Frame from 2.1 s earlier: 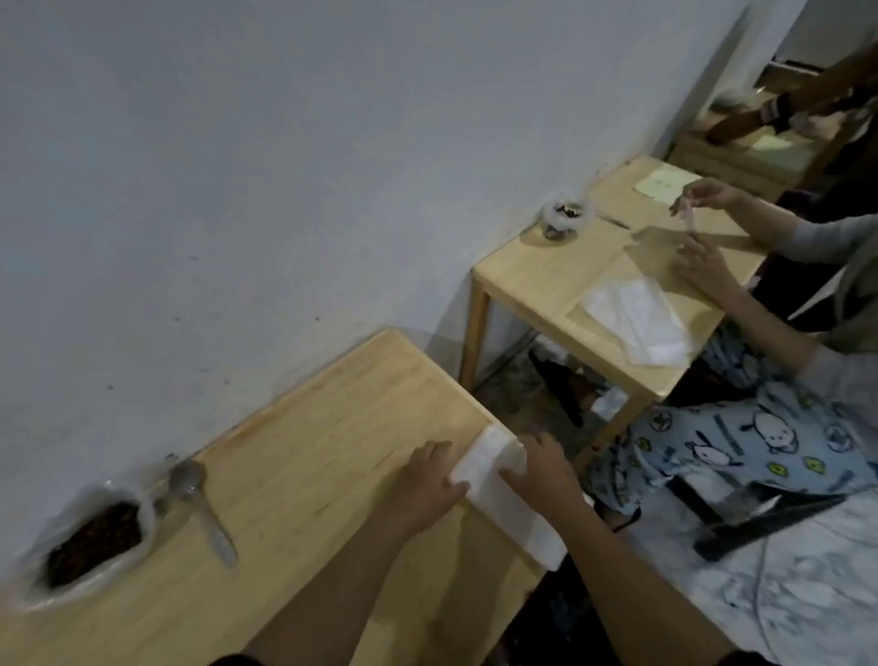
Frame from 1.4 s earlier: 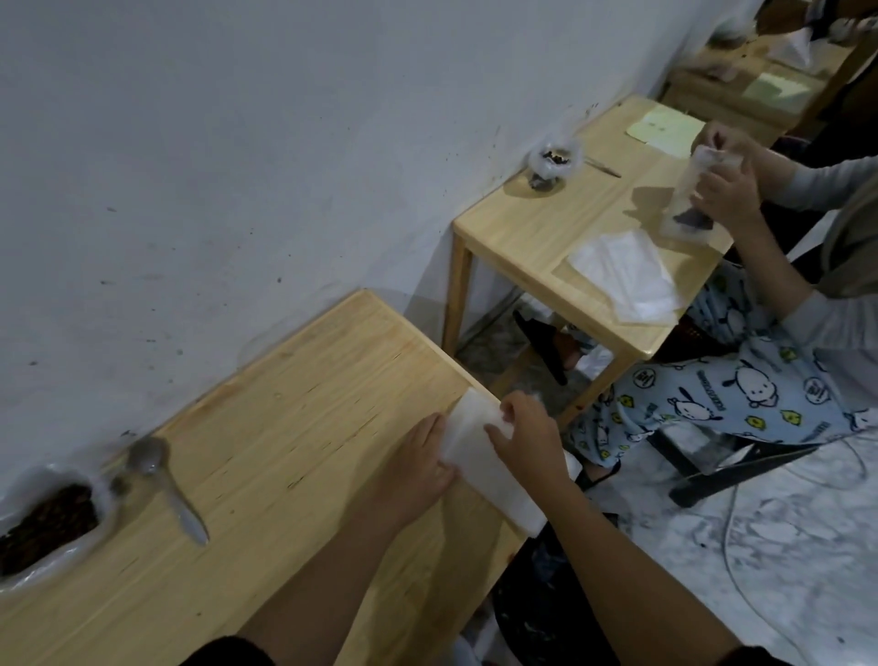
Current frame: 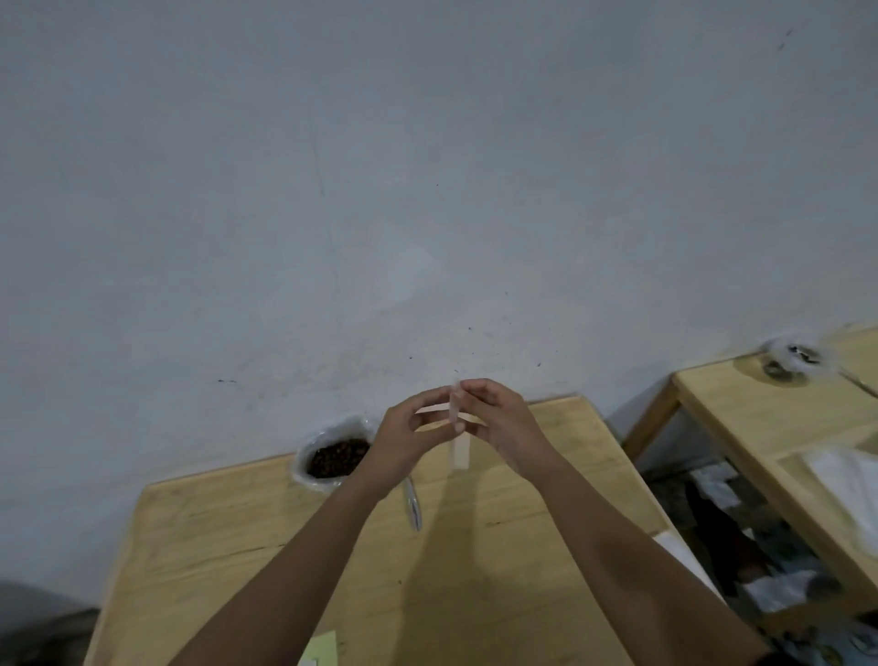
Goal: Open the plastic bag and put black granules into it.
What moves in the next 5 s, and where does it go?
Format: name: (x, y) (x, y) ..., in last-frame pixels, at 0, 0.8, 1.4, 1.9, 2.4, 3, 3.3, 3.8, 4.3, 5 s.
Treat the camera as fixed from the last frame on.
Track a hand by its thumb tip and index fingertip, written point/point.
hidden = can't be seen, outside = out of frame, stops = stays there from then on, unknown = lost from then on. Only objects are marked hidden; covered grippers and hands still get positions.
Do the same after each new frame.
translucent zip bag: (460, 431) (431, 434) (414, 441) (418, 452) (406, 460) (411, 443) (387, 432) (326, 443) (268, 488) (273, 486)
metal spoon: (412, 500) (412, 500) (412, 500) (412, 500) (412, 500) (412, 500) (412, 500) (412, 500) (404, 475) (430, 464)
left hand: (463, 423)/(461, 390) (399, 420)/(411, 409) (390, 420)/(402, 402) (396, 431)/(407, 414) (370, 430)/(381, 412) (451, 500)/(404, 375) (419, 460)/(374, 383) (357, 473)/(312, 396) (302, 506)/(254, 441) (302, 510)/(262, 442)
right hand: (455, 391)/(449, 389) (432, 405)/(432, 406) (409, 401)/(408, 406) (423, 420)/(411, 421) (429, 444)/(414, 447) (424, 407)/(415, 415) (414, 402)/(408, 401) (389, 432)/(387, 425) (399, 497)/(406, 483) (444, 471)/(440, 470)

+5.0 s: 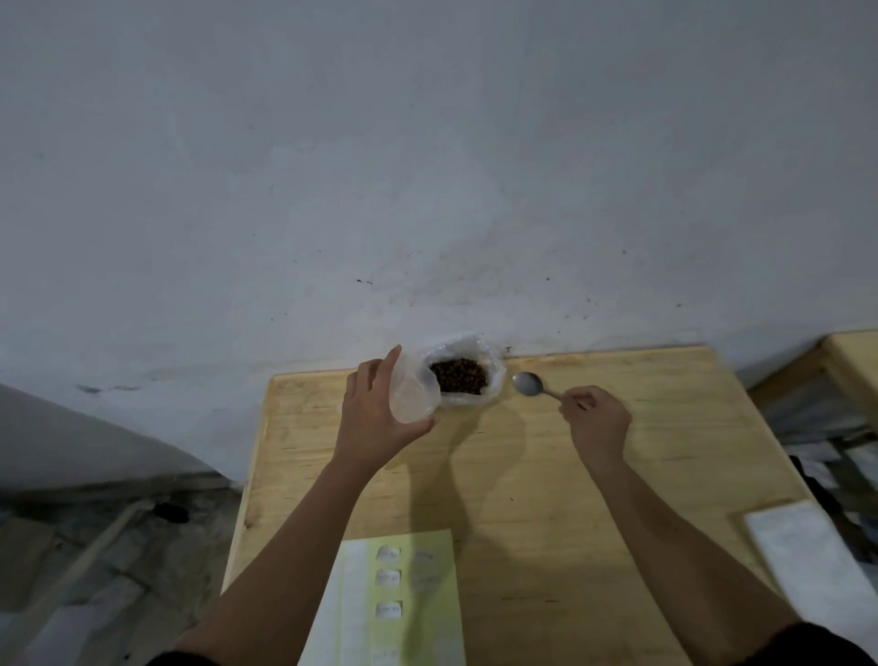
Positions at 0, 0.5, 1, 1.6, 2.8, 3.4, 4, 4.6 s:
translucent zip bag: (409, 390) (377, 397) (364, 407) (411, 411) (369, 420) (418, 416) (371, 416) (364, 420)
metal spoon: (551, 393) (511, 363) (484, 380) (530, 379) (501, 379) (526, 394) (497, 377) (502, 383)
left hand: (439, 416)/(396, 347) (424, 412)/(376, 342) (412, 426)/(373, 351) (463, 427)/(433, 354) (415, 437)/(389, 367) (466, 442)/(441, 372) (414, 437)/(389, 366) (412, 439)/(386, 368)
right hand: (566, 402)/(561, 400) (548, 347)/(533, 350) (516, 373)/(503, 375) (566, 363)/(553, 371) (537, 376)/(523, 380) (562, 376)/(545, 385) (522, 371)/(512, 369) (536, 379)/(522, 383)

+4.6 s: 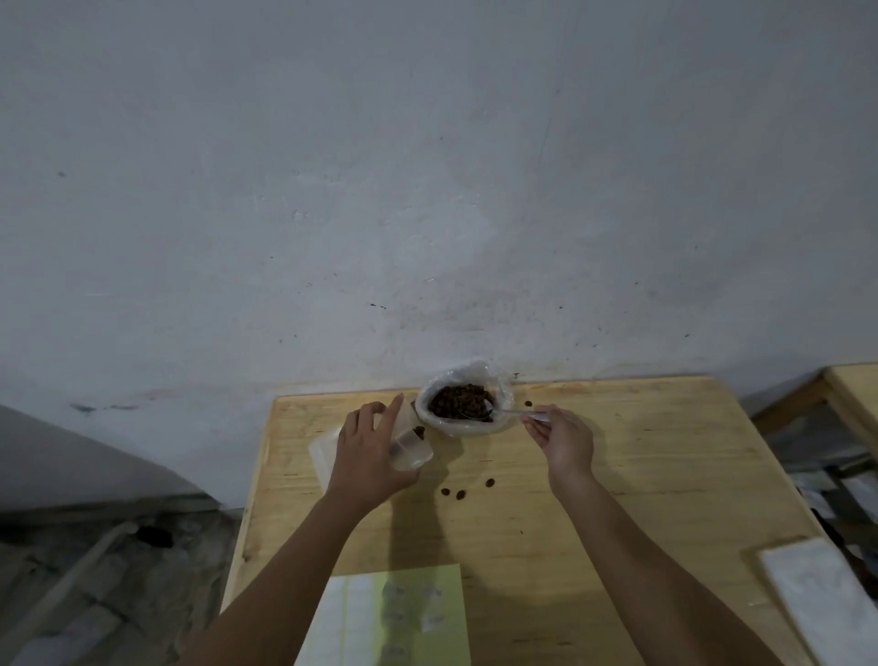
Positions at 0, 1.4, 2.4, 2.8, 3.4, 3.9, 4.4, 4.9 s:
translucent zip bag: (373, 448) (382, 444) (454, 450) (464, 440) (480, 440) (490, 441) (527, 450) (584, 536)
metal spoon: (516, 412) (476, 421) hidden hidden hidden hidden hidden (496, 429)
left hand: (422, 468)/(396, 394) (423, 456)/(373, 376) (455, 432)/(425, 380) (453, 383)/(442, 361) (480, 392)/(466, 371) (474, 384)/(485, 365) (510, 414)/(494, 350) (561, 508)/(538, 454)
right hand: (549, 408)/(534, 412) (491, 428)/(488, 420) (489, 405)/(482, 405) (501, 379)/(504, 369) (489, 387)/(505, 367) (522, 390)/(533, 375) (567, 389)/(578, 371) (606, 499)/(621, 479)

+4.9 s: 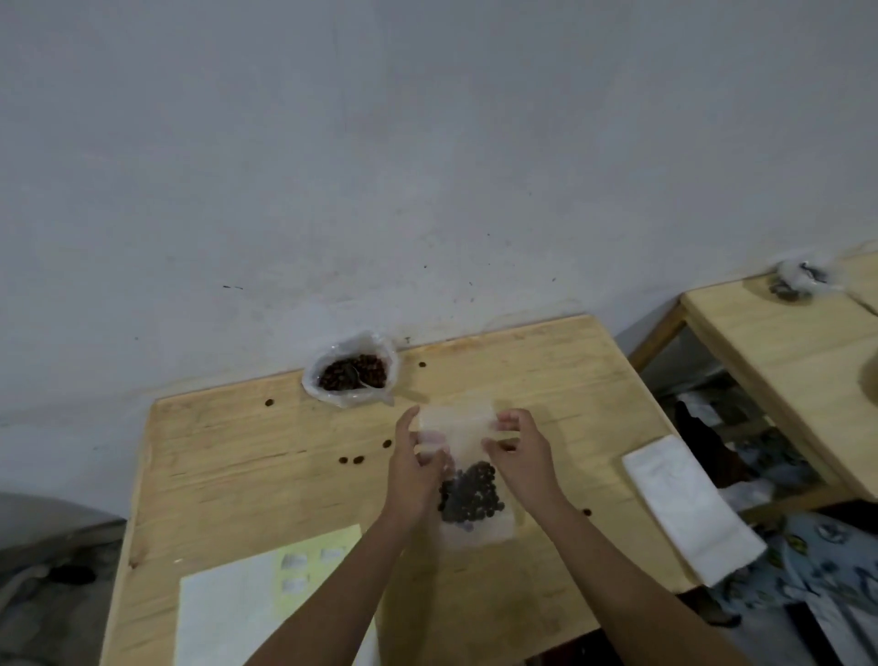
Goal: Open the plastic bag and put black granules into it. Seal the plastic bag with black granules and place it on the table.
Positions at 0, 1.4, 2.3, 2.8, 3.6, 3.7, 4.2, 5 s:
translucent zip bag: (691, 509) (695, 501) (656, 427) (527, 326) (413, 312) (411, 309) (410, 305) (401, 312)
left hand: (443, 453)/(419, 408) (665, 496)/(643, 444) (630, 398)/(632, 388) (501, 299)/(510, 279) (421, 312)/(417, 271) (418, 310)/(414, 269) (424, 308)/(412, 264) (396, 298)/(400, 267)
right hand: (483, 437)/(495, 417) (691, 484)/(695, 470) (675, 399)/(671, 393) (512, 295)/(512, 286) (409, 282)/(406, 277) (409, 283)/(403, 275) (414, 269)/(403, 266) (404, 283)/(393, 288)

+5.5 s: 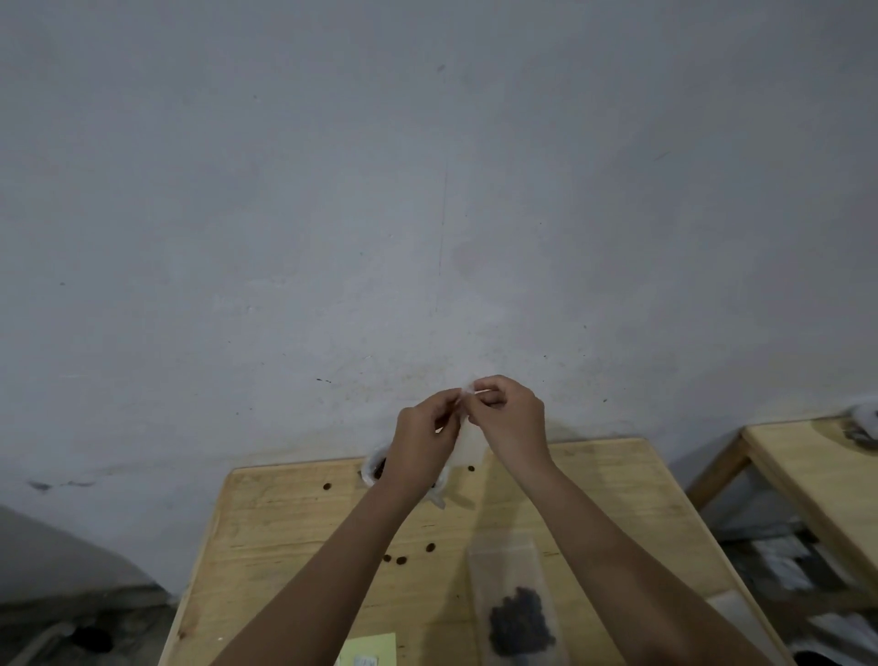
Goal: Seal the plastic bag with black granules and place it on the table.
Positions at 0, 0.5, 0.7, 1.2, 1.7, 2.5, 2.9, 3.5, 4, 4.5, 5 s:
translucent zip bag: (466, 428) (443, 438) (463, 456) (454, 455) (417, 481) (311, 473) (298, 486) (304, 490) (327, 489) (288, 504) (307, 503)
metal spoon: (436, 497) (436, 497) (436, 497) hidden hidden (419, 486) (422, 472) (441, 464) (445, 444) (427, 481) (437, 466)
left hand: (454, 408)/(466, 391) (428, 410)/(438, 395) (466, 439)/(465, 393) (487, 500)/(452, 383) (467, 511)/(436, 396) (361, 491)/(330, 416) (345, 506)/(322, 435) (365, 499)/(341, 430) (390, 505)/(360, 433) (351, 519)/(326, 445) (369, 518)/(344, 446)
right hand: (464, 394)/(468, 390) (474, 423)/(463, 416) (477, 416)/(461, 420) (472, 415)/(455, 416) (424, 454)/(421, 446) (420, 498)/(431, 485) (438, 462)/(431, 469) (470, 458)/(466, 460) (476, 434)/(462, 435) (442, 473)/(429, 479) (468, 456)/(458, 458)

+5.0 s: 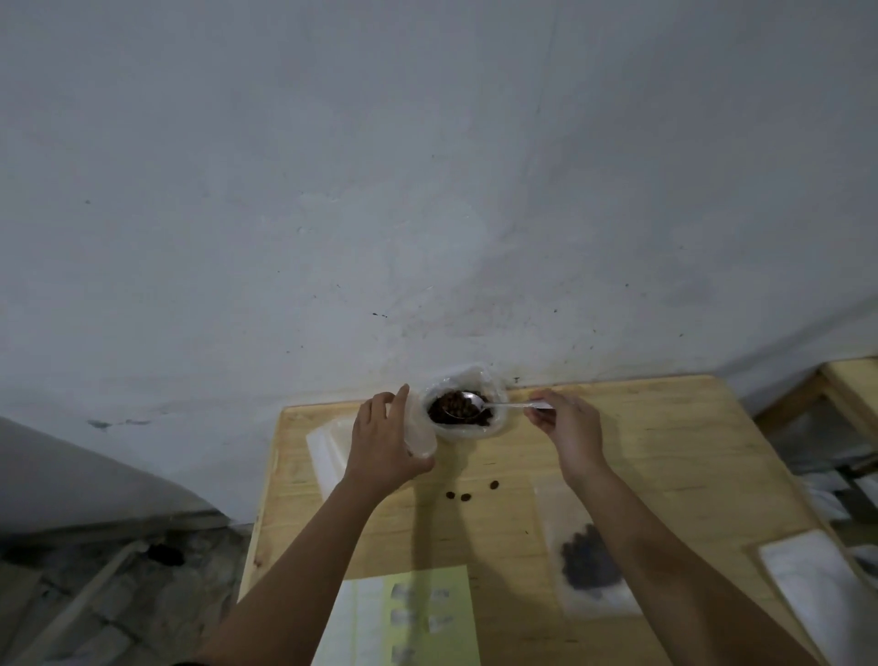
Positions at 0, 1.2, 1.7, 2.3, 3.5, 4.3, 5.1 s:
translucent zip bag: (370, 442) (352, 450) (392, 445) (367, 451) (465, 446) (459, 426) (468, 431)
metal spoon: (505, 405) (494, 416) (506, 413) (485, 420) hidden hidden hidden
left hand: (435, 457)/(403, 385) (417, 466)/(388, 393) (459, 462)/(428, 387) (429, 461)/(393, 388) (437, 384)/(452, 374) (444, 387)/(445, 372) (454, 390)/(460, 372)
right hand: (540, 394)/(531, 396) (523, 412)/(516, 411) (541, 395)/(523, 400) (506, 419)/(495, 415) (492, 387)/(497, 377) (488, 389)/(510, 381) (491, 395)/(498, 379)

